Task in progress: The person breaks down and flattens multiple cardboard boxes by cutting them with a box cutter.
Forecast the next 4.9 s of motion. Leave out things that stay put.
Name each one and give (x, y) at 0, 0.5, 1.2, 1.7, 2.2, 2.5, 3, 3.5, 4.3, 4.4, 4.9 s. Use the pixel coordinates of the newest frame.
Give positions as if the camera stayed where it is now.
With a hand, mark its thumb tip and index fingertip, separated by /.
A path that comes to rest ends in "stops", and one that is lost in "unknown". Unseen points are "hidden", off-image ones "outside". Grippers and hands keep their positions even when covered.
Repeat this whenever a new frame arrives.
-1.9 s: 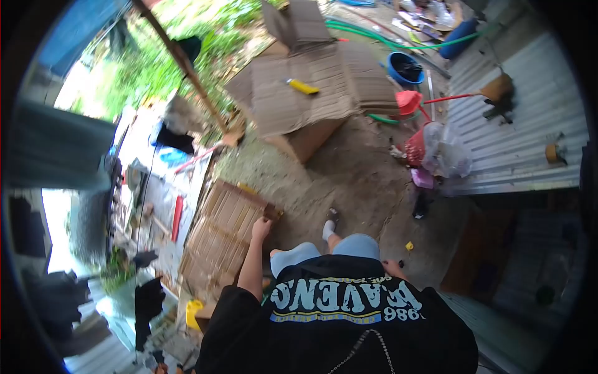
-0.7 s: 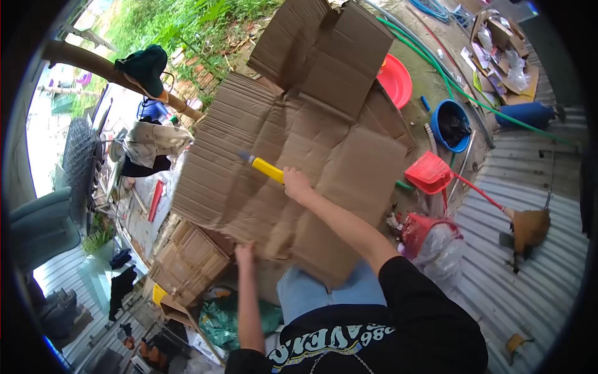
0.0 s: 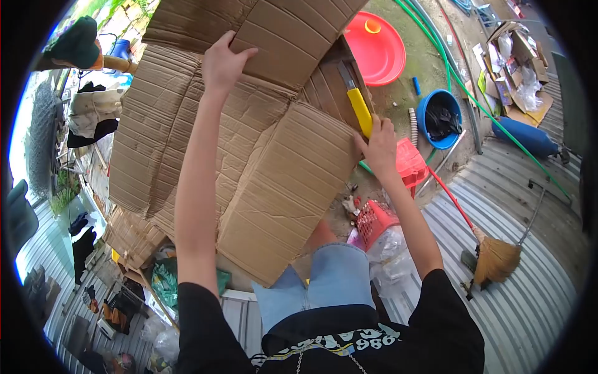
yellow box cutter: (358, 107) (352, 108) (343, 111) stops
cut-open brown cardboard box: (245, 140) (283, 146) (198, 168) (181, 189) (186, 174) (183, 180) (160, 200) (181, 182) (225, 154) (239, 150) (215, 139)
left hand: (258, 51)/(242, 36) (326, 216)/(328, 207) (60, 146)/(90, 98) (78, 118)/(82, 105) (145, 153)/(124, 144) (186, 203)/(150, 190) (158, 208)/(141, 208) (176, 217)/(171, 211) (243, 145)/(232, 128) (266, 143)/(265, 119) (187, 157)/(204, 145)
right hand: (359, 131)/(375, 116) (386, 28)/(368, 22) (271, 99)/(263, 95) (231, 141)/(230, 114) (222, 168)/(215, 129) (222, 165)/(211, 118) (167, 217)/(169, 197) (185, 188)/(184, 177) (200, 174)/(196, 171) (207, 168)/(203, 172) (183, 163)/(190, 138)

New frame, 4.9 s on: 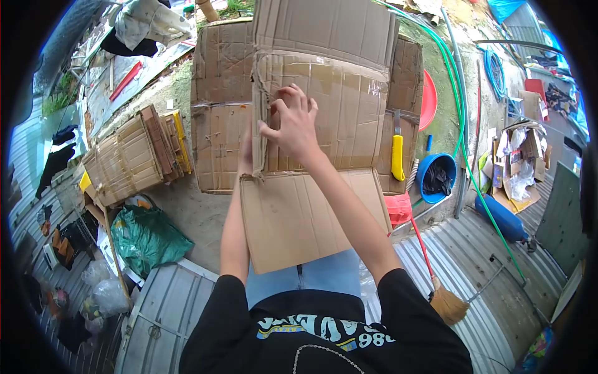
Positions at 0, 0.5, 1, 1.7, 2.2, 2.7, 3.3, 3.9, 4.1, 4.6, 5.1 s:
cut-open brown cardboard box: (320, 126) (318, 113) (317, 108) (312, 114) (317, 164) (166, 278) (135, 269) (47, 260) (67, 257) (95, 182) (117, 171)
left hand: (254, 122)/(278, 119) (256, 96)/(235, 87) unknown
right hand: (260, 127)/(277, 108) (354, 117)/(374, 109) (360, 121)/(382, 117) (360, 128)/(366, 127) (399, 180)/(392, 172) (213, 261)/(228, 238) (145, 243)/(161, 232) (52, 275)/(46, 274) (65, 247)/(63, 242) (84, 159)/(90, 152) (104, 142)/(106, 133)

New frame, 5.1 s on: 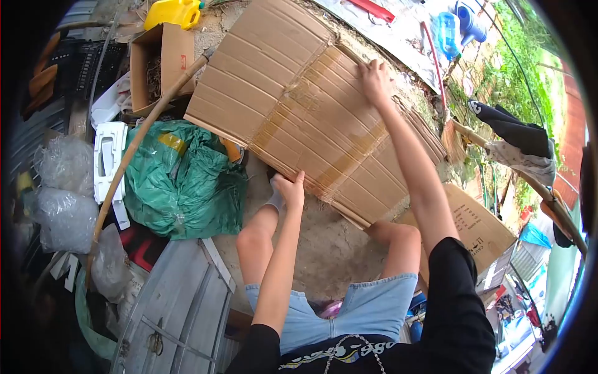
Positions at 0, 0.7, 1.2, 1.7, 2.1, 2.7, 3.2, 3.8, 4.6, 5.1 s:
cut-open brown cardboard box: (313, 122) (316, 113) (323, 116) (326, 114) (323, 118) (336, 102) stops
left hand: (302, 171)/(282, 169) (300, 144)/(293, 96) (298, 151)/(290, 98) (293, 110)/(267, 62) (289, 107)/(266, 62) (392, 326)/(395, 317) (271, 324)/(271, 317) (258, 334)/(255, 331) (162, 355)/(155, 344) (116, 345)/(102, 341)
right hand: (361, 66)/(374, 63) (340, 71)/(368, 62) (350, 79)/(381, 66) (374, 131)/(403, 144) (374, 131)/(401, 144) (455, 260)/(456, 260) (386, 343)/(387, 342) (352, 359)/(352, 356) (367, 343)/(366, 340) (377, 348)/(376, 346)

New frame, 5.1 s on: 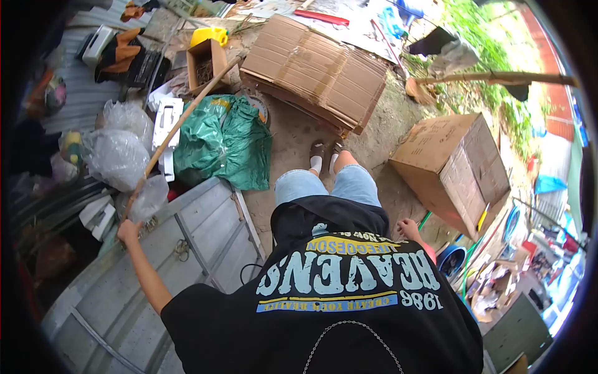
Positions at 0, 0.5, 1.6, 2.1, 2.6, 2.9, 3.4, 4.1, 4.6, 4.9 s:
right hand: (399, 221)/(399, 223) (409, 201)/(407, 204) unknown

